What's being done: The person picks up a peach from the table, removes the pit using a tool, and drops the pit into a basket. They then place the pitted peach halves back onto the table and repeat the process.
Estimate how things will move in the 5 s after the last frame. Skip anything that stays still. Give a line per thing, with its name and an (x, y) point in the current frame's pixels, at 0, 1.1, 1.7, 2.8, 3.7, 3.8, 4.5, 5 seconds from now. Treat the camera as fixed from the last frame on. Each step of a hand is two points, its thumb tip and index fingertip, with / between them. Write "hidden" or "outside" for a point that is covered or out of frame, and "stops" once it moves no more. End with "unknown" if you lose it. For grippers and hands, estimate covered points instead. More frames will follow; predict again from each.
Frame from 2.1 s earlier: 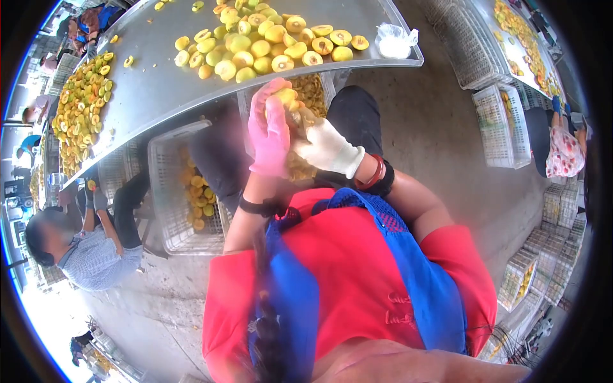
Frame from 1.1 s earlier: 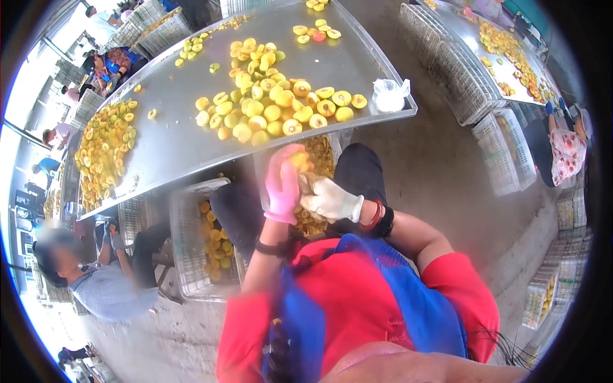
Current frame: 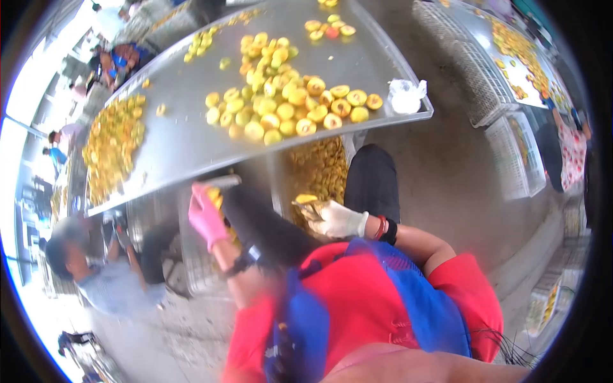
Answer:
small metal pitting knife: (308, 209) (319, 193) (316, 177) (315, 182) (310, 185) (311, 187) (309, 196) (308, 206)
yellow peach half: (254, 130) (247, 132) (269, 157) (295, 172) (299, 173) (300, 173) (299, 178) (304, 189)
left hand: (196, 185)/(207, 187) (250, 128)/(242, 128) (246, 149)/(266, 137) (291, 177)/(287, 154) (281, 169)/(295, 155) (282, 171)/(297, 156) (266, 167)/(302, 164) (289, 178)/(310, 179)
right hand: (311, 223)/(299, 205) (316, 205)/(319, 197) (311, 192)/(314, 180) (313, 202)/(314, 193) (312, 208)/(305, 195) (311, 204)/(306, 187) (308, 209)/(305, 201) (306, 218)/(298, 212)

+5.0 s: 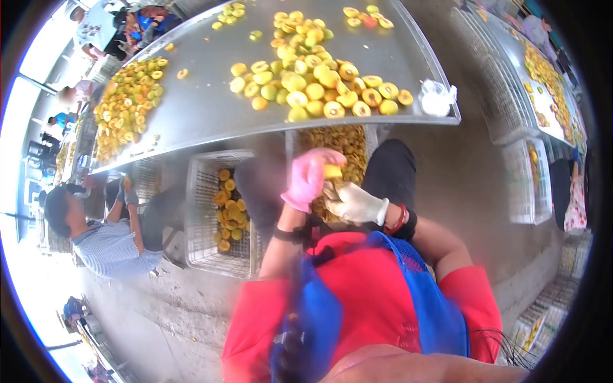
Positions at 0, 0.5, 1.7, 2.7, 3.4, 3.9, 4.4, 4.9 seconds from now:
small metal pitting knife: (330, 190) (316, 184) (346, 163) (366, 155) (344, 167) (339, 175) (337, 188) (336, 185)
yellow peach half: (331, 171) (313, 164) hidden hidden hidden hidden hidden hidden
yellow peach half: (297, 99) (297, 99) (298, 98) (349, 149) (340, 156) (339, 160) (341, 167) hidden
left hand: (319, 158)/(337, 162) (286, 139)/(322, 150) (306, 102)/(283, 95) (350, 149)/(346, 132) (311, 139)/(337, 132) (302, 139)/(338, 140) (314, 142)/(345, 149) (225, 144)/(211, 146)
right hand: (327, 202)/(319, 195) (313, 198)/(306, 191) (341, 178)/(341, 174) (351, 157)/(350, 152) (341, 181)/(344, 167) (335, 192)/(332, 180) (333, 206)/(332, 204) (336, 201)/(336, 197)

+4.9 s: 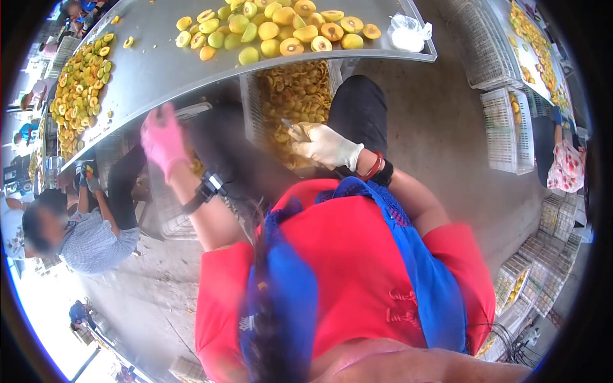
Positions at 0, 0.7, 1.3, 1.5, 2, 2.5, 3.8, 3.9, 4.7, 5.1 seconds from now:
small metal pitting knife: (293, 129) (299, 122) (290, 102) (291, 101) (288, 108) (284, 123) (295, 142) (287, 143) (305, 115) (305, 115)
greenish-yellow peach half: (249, 56) (250, 45) (267, 86) (272, 91) (275, 97) (274, 107) (295, 126) (287, 118) hidden hidden
left hand: (166, 105)/(154, 110) (257, 53)/(243, 38) (235, 76)/(261, 62) (253, 91)/(266, 65) (272, 110)/(269, 77) (239, 91)/(282, 86) (286, 99)/(299, 112) (270, 93)/(293, 109) (279, 44)/(271, 45) (298, 42)/(284, 36)
right hand: (294, 148)/(295, 143) (298, 136)/(303, 132) (285, 121)/(292, 110) (287, 122)/(293, 111) (291, 141)/(284, 134) (279, 143)/(275, 129) (288, 159)/(288, 157) (291, 165)/(293, 164) (301, 125)/(301, 120) (299, 122)/(298, 121)

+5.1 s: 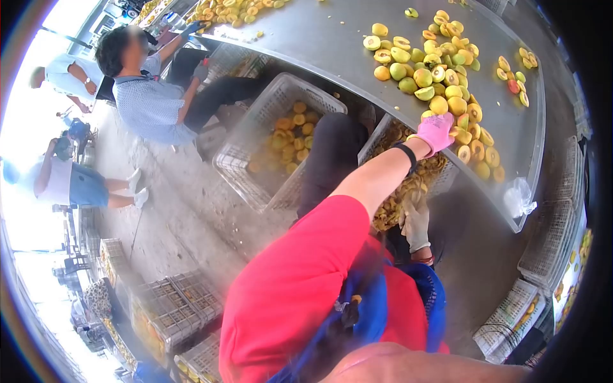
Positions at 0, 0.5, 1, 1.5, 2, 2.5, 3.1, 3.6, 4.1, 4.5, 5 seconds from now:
small metal pitting knife: (415, 196) (407, 187) (413, 192) (406, 197) (405, 200) (401, 203) (401, 200) (411, 199) (426, 200) (430, 193) (424, 198)
orange-yellow peach half: (450, 132) (399, 159) (400, 173) (409, 176) (408, 177) (407, 181) hidden hidden hidden hidden hidden
yellow peach half: (435, 125) (435, 125) (435, 125) (435, 125) (435, 125) (435, 125) (435, 125) (439, 124) (440, 125) (427, 164) (424, 191)
left hand: (454, 139)/(448, 124) (406, 159)/(411, 151) (404, 157)/(419, 164) (405, 158)/(425, 174) (407, 150)/(425, 179) (407, 154)/(424, 184) (321, 100)/(304, 99) (445, 130)/(426, 115) (440, 120)/(445, 119) (422, 133)/(440, 144) (425, 159)/(439, 175)
right hand: (407, 197)/(407, 195) (396, 197)/(402, 181) (401, 202)/(411, 196) (392, 210)/(402, 193) (392, 215)/(393, 202) (390, 219)/(388, 213) (391, 216)/(391, 199) (402, 210)/(404, 208) (415, 210)/(416, 208) (416, 204)/(427, 199) (410, 210)/(423, 200)

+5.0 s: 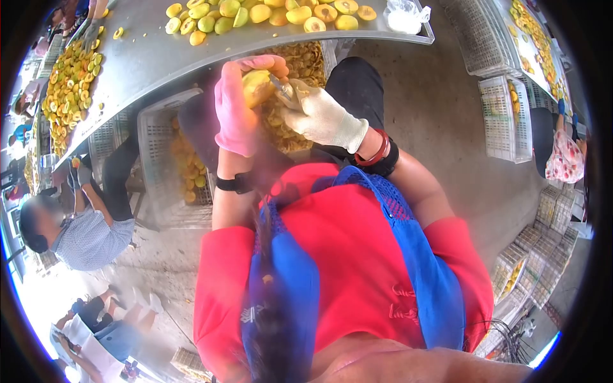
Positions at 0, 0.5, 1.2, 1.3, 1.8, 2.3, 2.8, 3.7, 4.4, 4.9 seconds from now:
small metal pitting knife: (284, 91) (279, 106) (282, 114) (279, 116) (266, 125) (289, 96) (317, 81) (359, 38) (324, 61) (307, 73)
yellow peach half: (258, 87) (267, 88) (275, 93) (274, 94) (225, 88) hidden hidden hidden hidden hidden
yellow peach half: (299, 14) (299, 14) (299, 14) (299, 14) (299, 14) (299, 14) (299, 15) (319, 15) (297, 47) (297, 51)
left hand: (226, 66)/(268, 61) (233, 65)/(278, 67) (247, 70)/(279, 80) (249, 72)/(278, 81) (172, 87)/(225, 70) (258, 31)/(239, 21) (297, 21)/(287, 12) (322, 33)/(311, 10) (268, 31)/(289, 27) (273, 46)/(284, 34)
right hand: (282, 113)/(284, 94) (280, 126)/(272, 102) (279, 134)/(269, 124) (278, 135)/(269, 129) (270, 140)/(258, 127) (283, 108)/(288, 99) (309, 88)/(313, 86) (343, 46)/(346, 47) (314, 76)/(323, 66) (305, 96)/(304, 82)

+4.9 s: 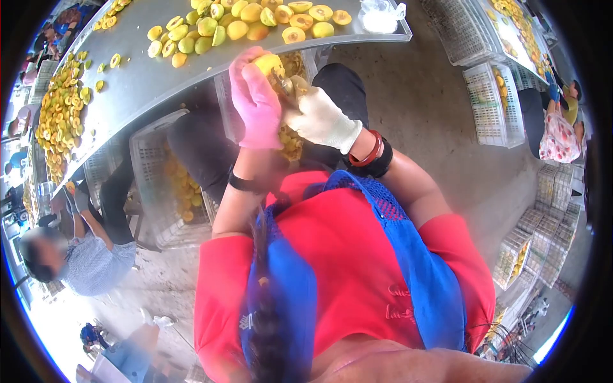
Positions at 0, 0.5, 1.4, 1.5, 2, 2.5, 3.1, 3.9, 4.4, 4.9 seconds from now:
small metal pitting knife: (284, 87) (278, 98) (273, 113) (274, 116) (266, 129) (274, 109) (283, 84) (291, 83) (285, 92) (284, 97)
yellow peach half: (268, 68) (262, 78) (261, 93) (264, 95) (162, 119) hidden hidden hidden hidden hidden
orange-yellow peach half: (257, 32) (257, 32) (257, 32) (257, 32) (257, 32) (257, 32) (247, 42) (270, 66) (271, 67) (276, 73)
left hand: (245, 66)/(256, 52) (233, 75)/(263, 60) (216, 80)/(273, 80) (223, 77)/(276, 81) (138, 106)/(159, 106) (248, 35)/(233, 17) (232, 25)/(252, 31) (242, 56)/(263, 45) (254, 70)/(263, 51) (247, 66)/(276, 56)
right hand: (284, 109)/(282, 96) (276, 115)/(271, 100) (280, 141)/(278, 138) (272, 132)/(268, 123) (271, 150)/(273, 147) (273, 123)/(274, 120) (278, 104)/(284, 103) (283, 100)/(283, 92) (282, 115)/(279, 99) (282, 120)/(285, 127)

